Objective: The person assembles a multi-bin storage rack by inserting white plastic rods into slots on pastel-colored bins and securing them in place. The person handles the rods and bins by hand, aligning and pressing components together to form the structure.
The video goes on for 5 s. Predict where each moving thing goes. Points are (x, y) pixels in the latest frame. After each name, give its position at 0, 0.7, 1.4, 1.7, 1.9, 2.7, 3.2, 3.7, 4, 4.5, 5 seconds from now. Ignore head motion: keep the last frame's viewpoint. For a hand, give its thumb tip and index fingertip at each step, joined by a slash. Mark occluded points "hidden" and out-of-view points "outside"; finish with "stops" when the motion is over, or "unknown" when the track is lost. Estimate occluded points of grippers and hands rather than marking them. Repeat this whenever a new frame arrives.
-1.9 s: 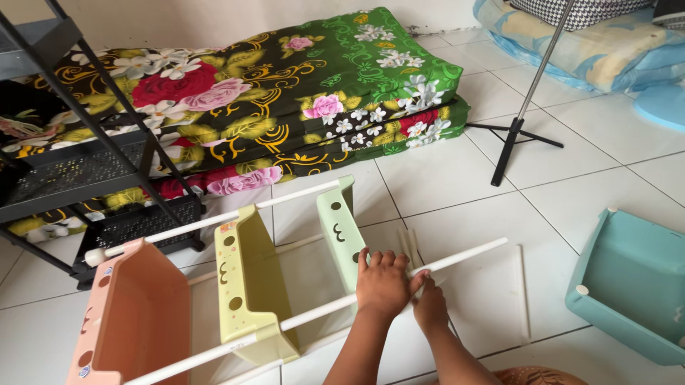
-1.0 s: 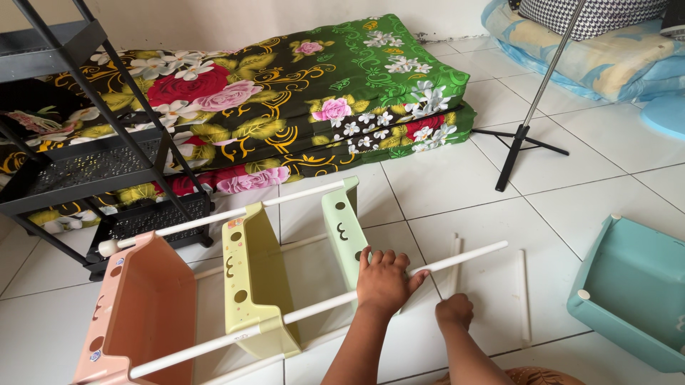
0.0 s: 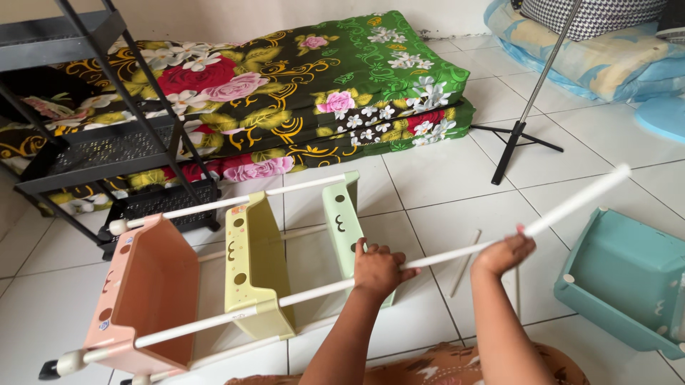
pastel three-bin storage rack: (260, 267) (258, 288) (263, 273) (263, 270) (263, 270) (264, 270) (263, 268) (262, 267) (260, 264) stops
white plastic rod: (567, 209) (420, 177) (419, 183) (421, 178) (416, 172) (411, 179) (412, 175) (410, 172) (406, 165) (405, 159) (404, 166)
left hand: (420, 272)/(398, 267) (368, 220)/(365, 216) (358, 203)/(345, 194) (360, 200)/(344, 191) (359, 202)/(344, 193) (356, 201)/(344, 192) (353, 200)/(343, 192) stops
right hand: (525, 238)/(518, 229) (390, 211)/(393, 210) (376, 198)/(386, 196) (380, 190)/(390, 189) (378, 189)/(388, 188) (379, 191)/(386, 190) (376, 189)/(383, 188) (375, 190)/(379, 189) (370, 191)/(372, 192) stops

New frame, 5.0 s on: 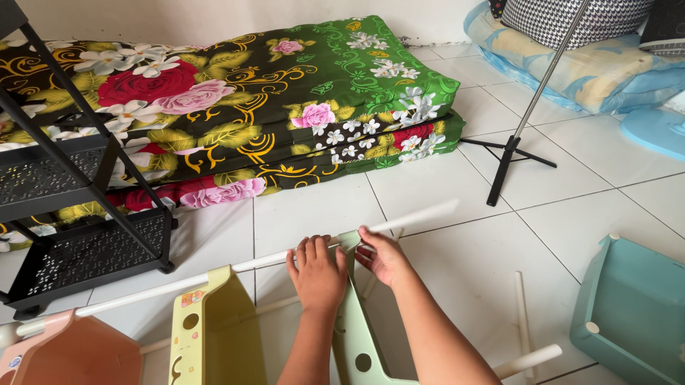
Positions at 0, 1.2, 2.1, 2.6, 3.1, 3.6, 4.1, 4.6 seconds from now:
white plastic rod: (374, 278) (374, 278) (374, 278) (374, 278) (374, 278) (374, 278) (386, 258) (395, 256)
left hand: (339, 251)/(325, 239) (350, 249)/(330, 234) (350, 250)/(332, 233) (350, 250)/(331, 236) (349, 248)/(330, 235) (349, 250)/(330, 234) (349, 249)/(332, 233) (354, 254)/(332, 238)
right hand: (362, 228)/(362, 232) (379, 222)/(377, 221) (391, 220)/(388, 219) (381, 222)/(380, 222) (378, 221)/(378, 222) (392, 224)/(381, 222) (373, 301)/(367, 302) (383, 268)/(394, 265)

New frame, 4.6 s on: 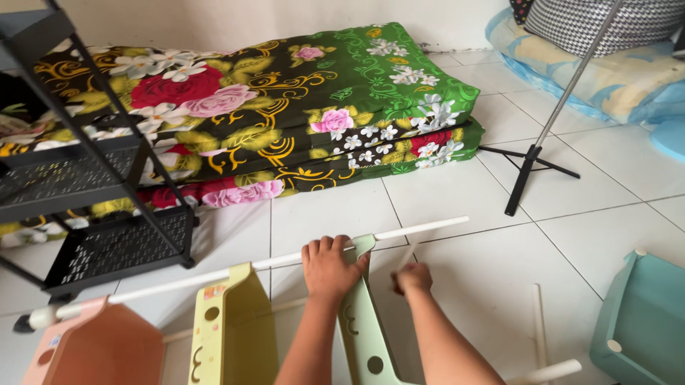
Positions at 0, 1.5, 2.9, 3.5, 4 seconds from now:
pastel three-bin storage rack: (238, 335) outside outside stops
white plastic rod: (422, 228) (492, 331) (506, 371) stops
white plastic rod: (406, 261) (608, 247) (456, 244) (457, 252) (448, 259)
left hand: (365, 258)/(345, 241) (385, 368)/(373, 333) (359, 272)/(358, 260) stops
right hand: (394, 273)/(405, 270) (483, 242)/(508, 224) (387, 252)/(397, 248) (386, 251)/(397, 249) (382, 247)/(383, 249)

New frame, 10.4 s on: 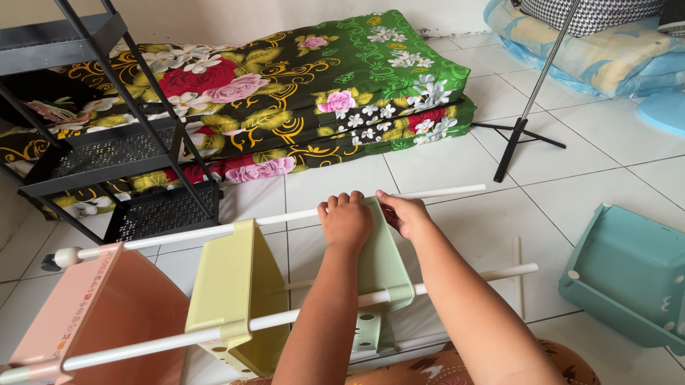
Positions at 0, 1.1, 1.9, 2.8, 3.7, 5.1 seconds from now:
right hand: (378, 193)/(382, 196) (379, 192)/(381, 197) (402, 188)/(391, 196) (400, 189)/(390, 196) (399, 191)/(390, 199) (398, 191)/(403, 196)

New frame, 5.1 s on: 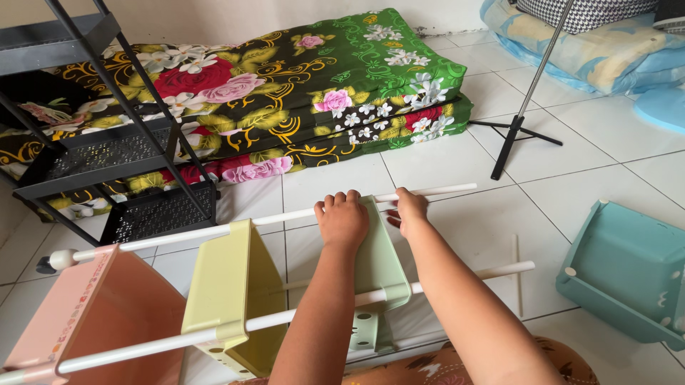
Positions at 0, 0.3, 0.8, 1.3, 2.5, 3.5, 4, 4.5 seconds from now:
left hand: (358, 206)/(354, 199) (357, 207)/(355, 199) (367, 201)/(360, 202) (366, 199)/(361, 202) (368, 199)/(360, 204) stops
right hand: (398, 190)/(404, 195) (397, 190)/(435, 176) (393, 190)/(399, 193) (390, 187)/(398, 198) (383, 190)/(392, 198) stops

